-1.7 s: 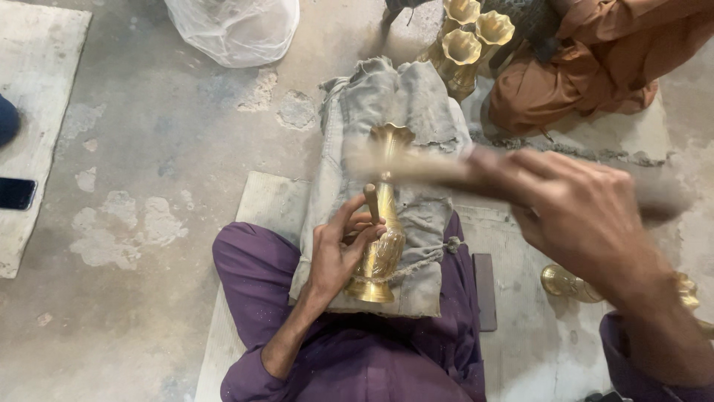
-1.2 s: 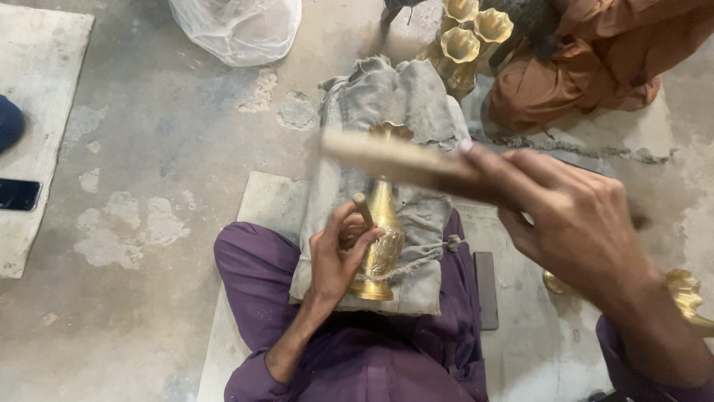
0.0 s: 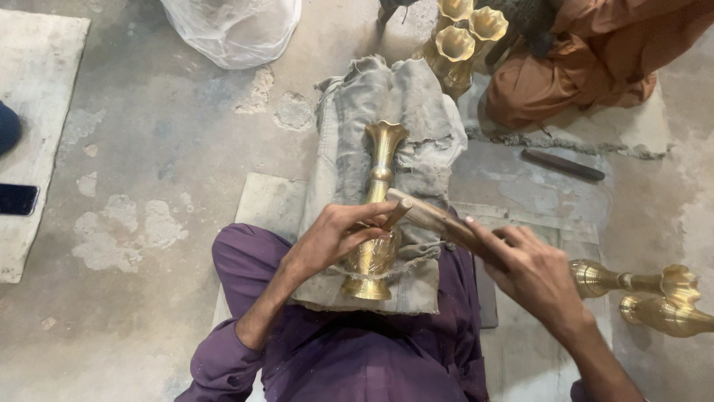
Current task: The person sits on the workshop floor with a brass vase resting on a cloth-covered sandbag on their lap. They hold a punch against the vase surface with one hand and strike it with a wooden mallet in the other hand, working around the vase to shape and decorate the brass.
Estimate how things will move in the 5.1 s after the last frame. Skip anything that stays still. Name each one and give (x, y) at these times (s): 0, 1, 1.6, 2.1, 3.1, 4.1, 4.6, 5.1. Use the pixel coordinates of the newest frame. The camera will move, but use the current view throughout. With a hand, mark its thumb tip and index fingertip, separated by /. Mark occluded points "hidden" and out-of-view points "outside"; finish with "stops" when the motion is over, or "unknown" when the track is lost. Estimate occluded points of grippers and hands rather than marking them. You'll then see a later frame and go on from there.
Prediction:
flat wooden mallet: (474, 237) (503, 232) (506, 195) (478, 169) (497, 198) (481, 180) (477, 180) (499, 199)
slim metal punch: (394, 217) (399, 222) (383, 212) (372, 209) (367, 208) (375, 212) (373, 213) (389, 214)
left hand: (382, 236)/(396, 201) (385, 239)/(403, 208) (381, 233)/(382, 198) (381, 233)/(369, 199) (377, 229)/(363, 195) (382, 234)/(373, 200) (380, 233)/(371, 202) (384, 235)/(385, 200)
right hand: (484, 266)/(471, 220) (511, 240)/(502, 210) (510, 224)/(514, 168) (504, 200)/(483, 133) (510, 219)/(483, 167) (501, 206)/(479, 149) (500, 204)/(476, 153) (510, 227)/(502, 168)

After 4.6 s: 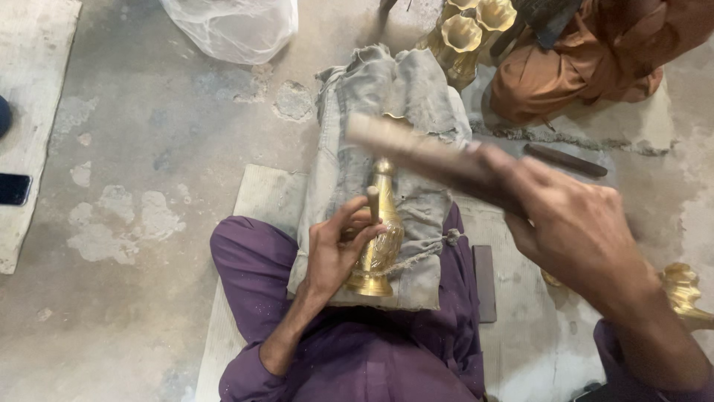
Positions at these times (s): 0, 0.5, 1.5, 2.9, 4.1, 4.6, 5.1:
flat wooden mallet: (482, 176) (504, 196) (505, 221) (468, 258) (501, 264) (511, 228) (507, 167)
slim metal punch: (374, 208) (391, 209) (396, 214) (422, 239) (416, 231) (402, 210) (372, 198)
left hand: (381, 229)/(372, 197) (385, 231)/(387, 195) (385, 235)/(394, 201) (393, 246)/(426, 232) (390, 238)/(419, 219) (385, 229)/(402, 196) (378, 224)/(372, 189)
right hand: (504, 200)/(481, 148) (514, 224)/(508, 164) (517, 242)/(500, 196) (464, 290)/(480, 265) (511, 274)/(521, 256) (520, 239)/(523, 208) (512, 192)/(495, 142)

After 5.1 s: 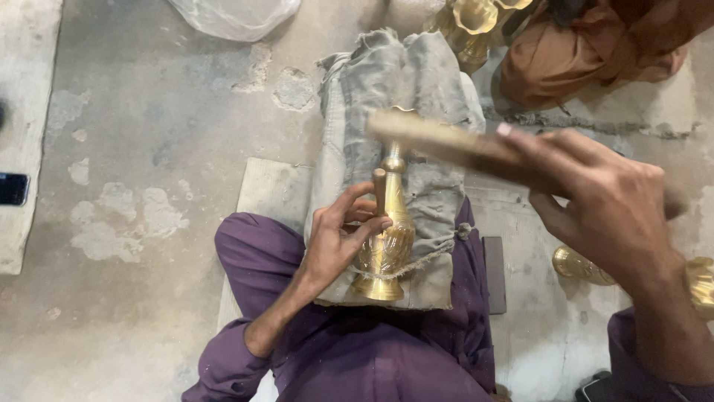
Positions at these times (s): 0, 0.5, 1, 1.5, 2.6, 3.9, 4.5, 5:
flat wooden mallet: (524, 162) (504, 152) (513, 184) (516, 245) (476, 288) (512, 260) (510, 234) (534, 158)
slim metal punch: (380, 194) (369, 199) (396, 202) (412, 226) (436, 241) (428, 226) (400, 193) (387, 192)
left hand: (387, 222)/(380, 185) (381, 221)/(368, 189) (392, 223)/(398, 186) (399, 240)/(422, 210) (407, 244)/(439, 232) (399, 232)/(433, 219) (394, 216)/(402, 180) (389, 218)/(385, 179)
right hand: (529, 188)/(513, 135) (515, 182)/(487, 128) (524, 219)/(529, 162) (533, 254)/(543, 228) (480, 301)/(483, 267) (516, 272)/(534, 249) (517, 259)/(524, 223) (526, 198)/(520, 140)

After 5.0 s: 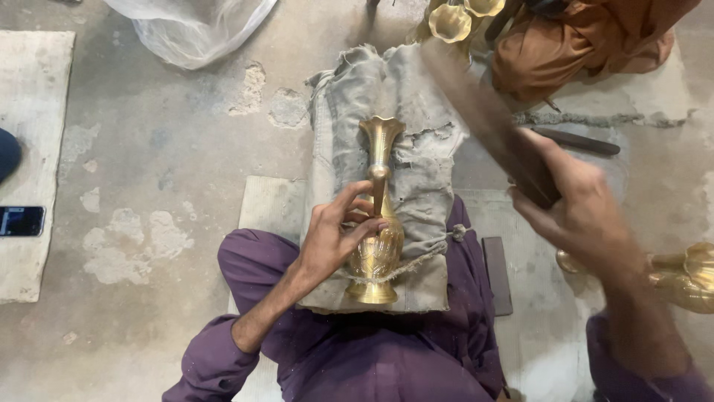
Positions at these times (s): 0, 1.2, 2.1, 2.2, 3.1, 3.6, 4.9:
flat wooden mallet: (515, 154) (514, 188) (523, 255) (504, 258) (366, 299) (357, 314) (372, 297)
slim metal punch: (378, 199) (398, 204) (422, 239) (424, 244) (303, 232) (296, 231) (327, 306)
left hand: (382, 224)/(376, 186) (388, 230)/(394, 193) (394, 249)/(422, 231) (396, 250)/(428, 237) (312, 243)/(312, 228) (302, 239)/(308, 227) (346, 296)/(336, 297)
right hand: (512, 194)/(500, 138) (520, 220)/(510, 178) (510, 255)/(526, 238) (507, 268)/(517, 251) (402, 312)/(394, 280) (379, 310)/(369, 288) (404, 312)/(398, 283)

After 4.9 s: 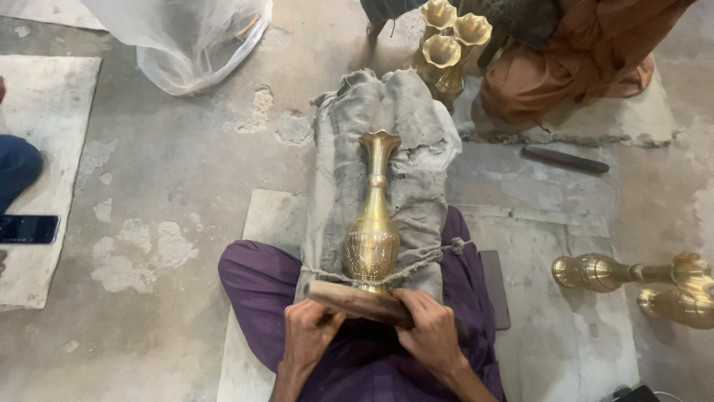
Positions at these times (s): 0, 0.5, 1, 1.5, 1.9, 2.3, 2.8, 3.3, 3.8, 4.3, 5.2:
flat wooden mallet: (370, 306) (371, 315) (384, 312) (470, 282) (450, 231) (471, 208) (476, 180) (489, 189) (503, 205) (507, 222) (502, 252)
slim metal punch: (326, 317) (325, 326) (301, 282) (315, 215) (364, 180) (384, 184) (388, 186) (392, 188) (403, 194) (411, 203) (412, 230)
left hand: (345, 307)/(335, 308) (346, 316)/(344, 304) (307, 284)/(314, 269) (328, 232)/(309, 198) (373, 211)/(357, 161) (384, 213)/(381, 177) (385, 217)/(385, 179) (388, 218)/(390, 181) (389, 223)/(400, 184) (394, 230)/(411, 193) (389, 244)/(419, 221)
right hand: (402, 322)/(396, 292) (410, 326)/(401, 299) (413, 322)/(406, 294) (411, 294)/(423, 290) (443, 282)/(452, 260) (466, 249)/(474, 214) (476, 207)/(477, 162) (496, 210)/(478, 161) (508, 228)/(500, 180) (507, 247)/(508, 195) (515, 264)/(522, 236)

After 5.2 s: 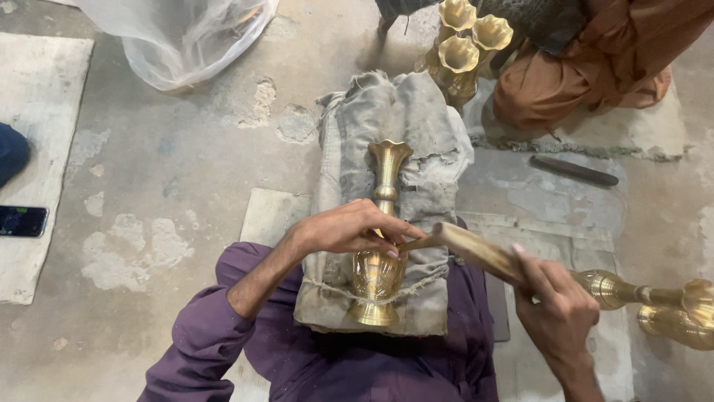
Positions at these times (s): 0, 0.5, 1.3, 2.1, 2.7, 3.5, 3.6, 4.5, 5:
flat wooden mallet: (508, 267) (511, 271) (536, 240) (502, 162) (473, 147) (467, 131) (462, 128) (499, 165) (503, 184)
slim metal punch: (418, 243) (422, 240) (418, 228) (395, 200) (360, 200) (354, 204) (355, 203) (383, 193) (388, 198)
left hand: (394, 256)/(426, 234) (393, 254)/(426, 235) (393, 246)/(421, 215) (389, 231)/(392, 195) (374, 227)/(358, 197) (374, 225)/(352, 202) (374, 226)/(353, 202) (385, 227)/(380, 190) (386, 222)/(385, 182)
right hand: (520, 279)/(530, 253) (516, 275)/(520, 248) (520, 265)/(541, 224) (502, 206)/(490, 153) (489, 154)/(437, 126) (479, 147)/(417, 121) (477, 139)/(417, 117) (500, 178)/(471, 144) (508, 208)/(490, 160)

